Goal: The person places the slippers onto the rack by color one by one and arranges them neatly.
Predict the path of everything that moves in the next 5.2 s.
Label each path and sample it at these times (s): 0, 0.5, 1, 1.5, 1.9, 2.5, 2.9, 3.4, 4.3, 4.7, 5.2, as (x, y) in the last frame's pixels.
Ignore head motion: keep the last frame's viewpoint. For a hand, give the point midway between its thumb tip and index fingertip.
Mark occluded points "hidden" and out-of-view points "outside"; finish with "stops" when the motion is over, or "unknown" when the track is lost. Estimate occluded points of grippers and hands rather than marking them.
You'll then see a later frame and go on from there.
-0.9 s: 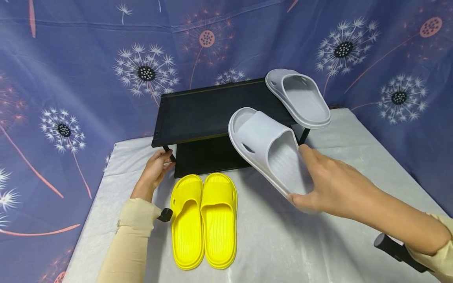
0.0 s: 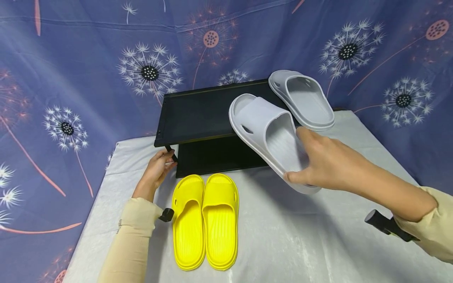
light gray slipper: (275, 142) (274, 128) (271, 120) (267, 114) (265, 111) (262, 107) (257, 103) (253, 101) (248, 101) (248, 104) (248, 106)
right hand: (296, 158) (293, 138) (289, 129) (284, 120) (280, 118) (275, 115) (270, 112) (264, 111) (258, 111) (257, 113) (256, 115)

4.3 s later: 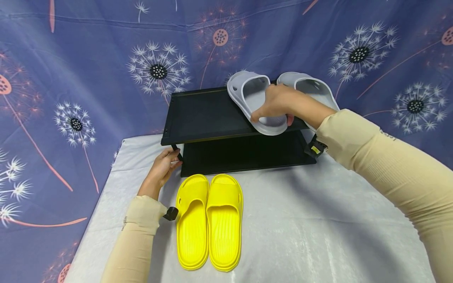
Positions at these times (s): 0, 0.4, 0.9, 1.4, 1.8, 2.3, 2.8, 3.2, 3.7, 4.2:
right hand: (266, 112) (266, 115) (265, 117) (264, 115) (264, 117) (264, 100) (273, 99) (280, 104) (283, 106) (293, 120)

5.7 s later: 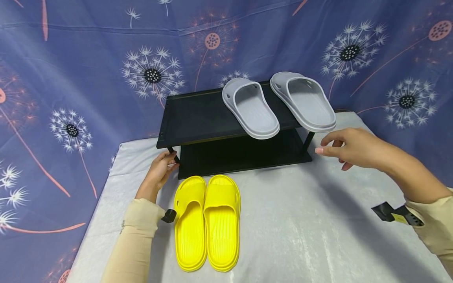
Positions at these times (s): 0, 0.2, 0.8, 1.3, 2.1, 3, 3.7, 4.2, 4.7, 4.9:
right hand: (324, 150) (326, 149) (331, 143) (330, 140) (321, 136) (316, 131) stops

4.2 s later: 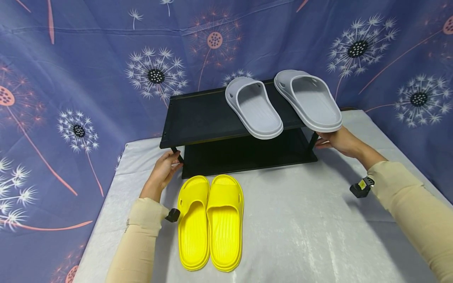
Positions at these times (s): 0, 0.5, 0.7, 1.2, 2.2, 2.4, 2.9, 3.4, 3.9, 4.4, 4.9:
left hand: (182, 154) (182, 154) (182, 154) (180, 157) (177, 169) (178, 171) (181, 178) (183, 189) (184, 199) (186, 211) (192, 222)

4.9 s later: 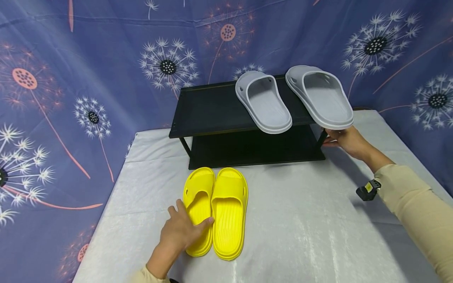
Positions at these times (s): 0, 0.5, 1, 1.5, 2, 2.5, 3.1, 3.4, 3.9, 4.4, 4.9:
yellow slipper: (198, 211) (198, 211) (198, 211) (198, 211) (197, 211) (196, 209) (197, 202) (198, 198) (198, 188) (202, 178) (205, 171)
left hand: (198, 212) (199, 220) (199, 221) (199, 222) (198, 222) (195, 220) (195, 211) (195, 207) (195, 198) (199, 188) (203, 179)

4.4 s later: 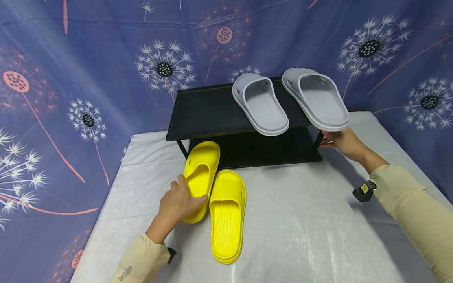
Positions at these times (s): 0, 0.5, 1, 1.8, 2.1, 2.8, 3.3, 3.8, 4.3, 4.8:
yellow slipper: (200, 181) (203, 173) (205, 167) (209, 157) (210, 155) (210, 151) stops
left hand: (197, 191) (200, 181) (202, 174) (207, 163) (209, 160) (209, 152) (211, 147) stops

